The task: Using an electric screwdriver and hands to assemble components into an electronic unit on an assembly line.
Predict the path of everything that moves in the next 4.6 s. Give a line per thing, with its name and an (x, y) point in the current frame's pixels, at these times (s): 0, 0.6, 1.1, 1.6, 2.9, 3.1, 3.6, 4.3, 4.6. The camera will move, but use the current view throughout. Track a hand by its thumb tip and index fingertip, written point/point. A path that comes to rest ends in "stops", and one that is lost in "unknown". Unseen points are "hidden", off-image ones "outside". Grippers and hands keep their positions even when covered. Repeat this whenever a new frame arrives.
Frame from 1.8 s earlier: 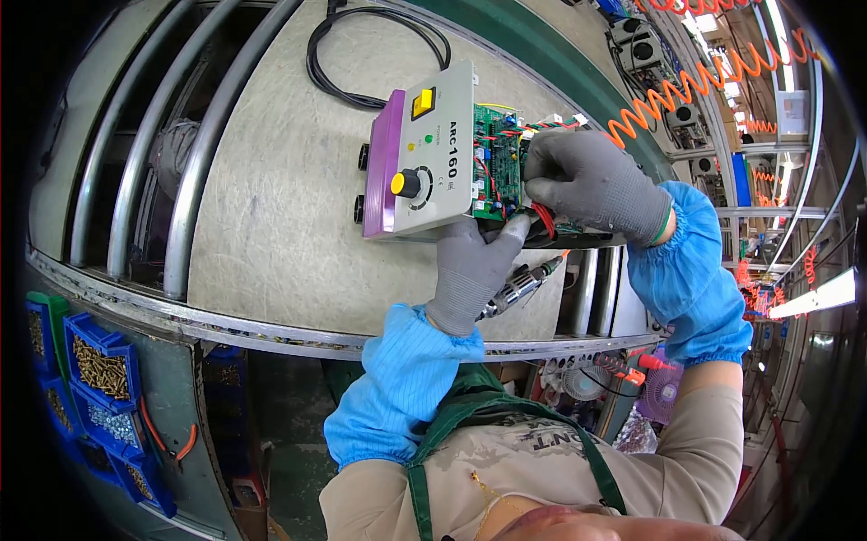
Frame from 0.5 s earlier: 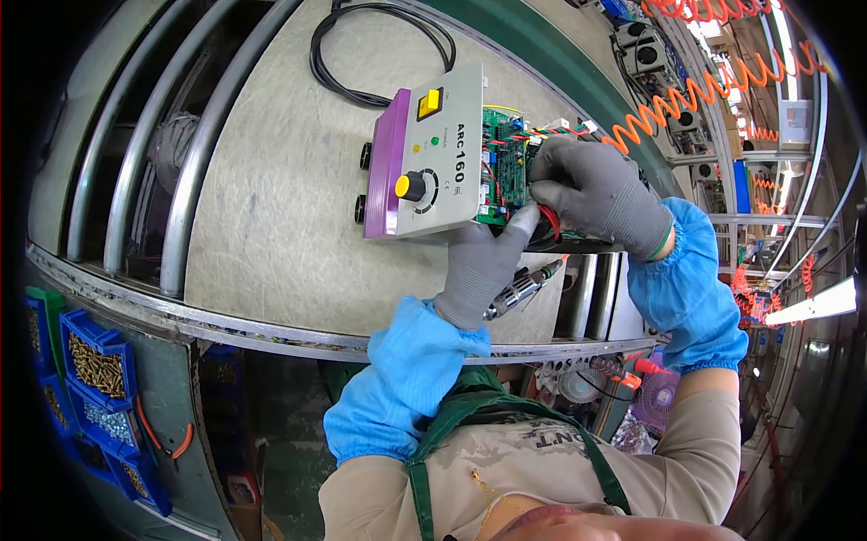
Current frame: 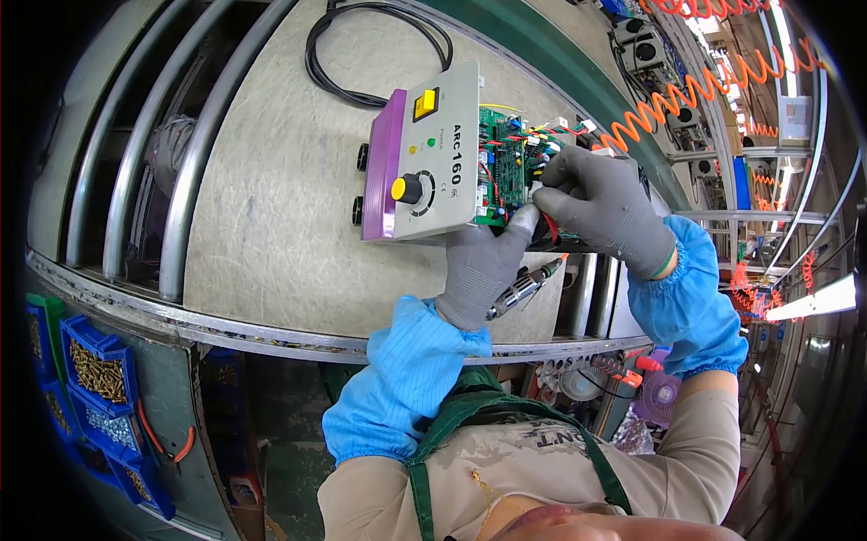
left hand: (532, 210)/(519, 186) (535, 230)/(506, 190) (536, 219)/(513, 192) (526, 218)/(502, 183) (528, 220)/(500, 190) (530, 219)/(498, 183) (533, 220)/(504, 189) (532, 220)/(508, 189) (535, 219)/(511, 186)
right hand: (542, 199)/(556, 184) (545, 199)/(549, 192) (540, 195)/(540, 178) (537, 192)/(550, 188) (533, 194)/(535, 186) (533, 200)/(531, 192) (540, 199)/(557, 196) (541, 207)/(559, 200) (540, 199)/(551, 189)

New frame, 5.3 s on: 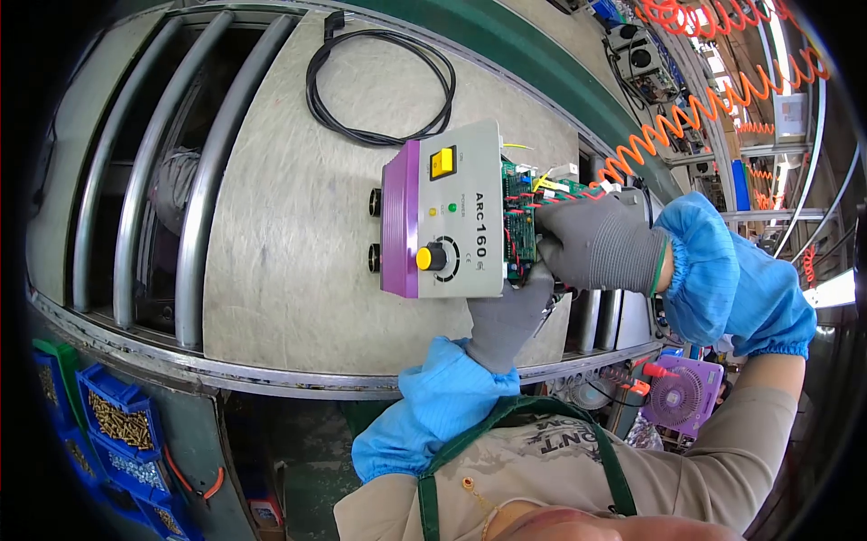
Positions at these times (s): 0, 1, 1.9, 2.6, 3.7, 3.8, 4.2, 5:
silver powered screwdriver: (551, 303) (551, 303) (551, 303) (551, 303) (515, 393) (500, 390) (460, 387) (422, 409)
left hand: (542, 262)/(520, 234) (547, 270)/(525, 243) (543, 266)/(525, 238) (521, 259)/(497, 238) (486, 379)/(492, 367) (471, 378)/(479, 359) (176, 494)/(166, 486) (118, 394)/(110, 381)
right hand: (551, 248)/(552, 236) (546, 255)/(553, 238) (577, 237)/(568, 223) (550, 230)/(548, 219) (543, 419)/(495, 391) (532, 411)/(485, 389) (492, 404)/(459, 383) (452, 433)/(423, 398)

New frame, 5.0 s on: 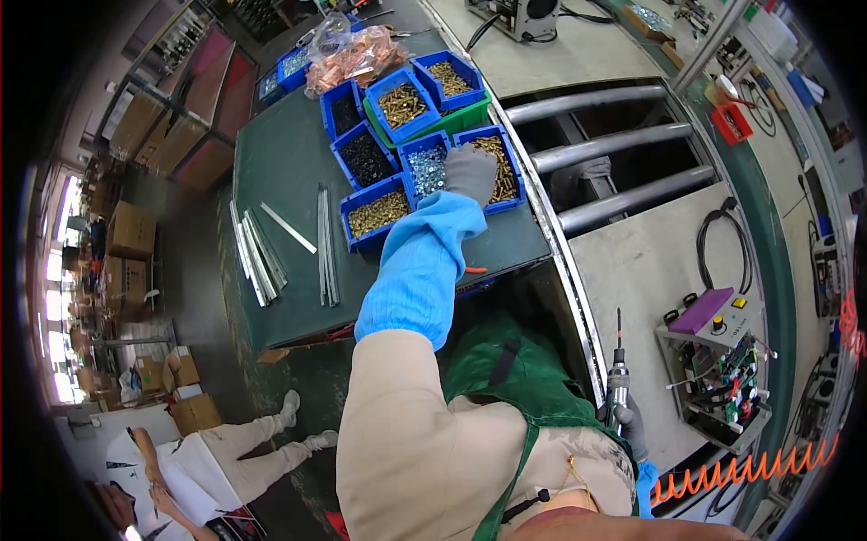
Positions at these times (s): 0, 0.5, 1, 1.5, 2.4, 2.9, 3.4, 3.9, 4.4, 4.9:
silver powered screwdriver: (618, 387) (624, 384) (619, 377) (613, 384) (623, 361) (645, 383) (680, 472) (666, 506) (673, 525) (675, 517)
long flat metal bar: (289, 227) (289, 227) (289, 227) (289, 227) (289, 227) (285, 223) (644, 342) (647, 369) (704, 437) (737, 398)
small brass screw: hidden hidden (601, 269) (594, 285) (616, 254) (653, 273) (708, 375) (730, 438) (740, 479) (746, 473)
left hand: (487, 168)/(487, 159) (481, 159)/(482, 145) (593, 255)/(603, 257) (604, 280)/(595, 284) (307, 244)/(302, 249) (300, 216)/(299, 216) (617, 366)/(618, 365) (625, 343)/(639, 338) (675, 415)/(687, 422) (726, 396)/(733, 397)
right hand: (620, 409)/(612, 390) (619, 413)/(618, 380) (598, 421)/(625, 354) (593, 431)/(621, 363) (623, 394)/(633, 345) (620, 415)/(639, 362) (646, 504)/(680, 453) (642, 530)/(667, 492) outside/(670, 510) (646, 537)/(671, 507)

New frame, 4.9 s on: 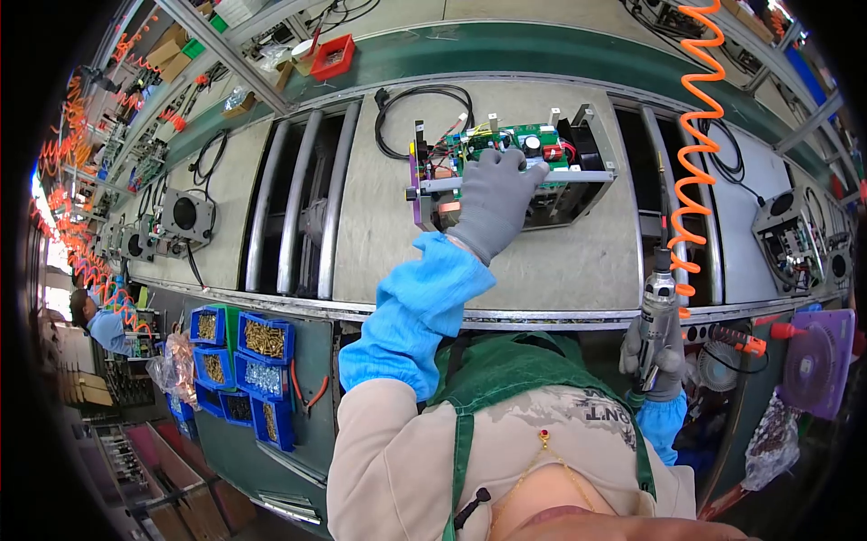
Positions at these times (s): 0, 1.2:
silver powered screwdriver: (658, 303) (630, 310)
small brass screw: (660, 164) (620, 179)
right hand: (660, 354)/(653, 291) (640, 358)/(631, 287)

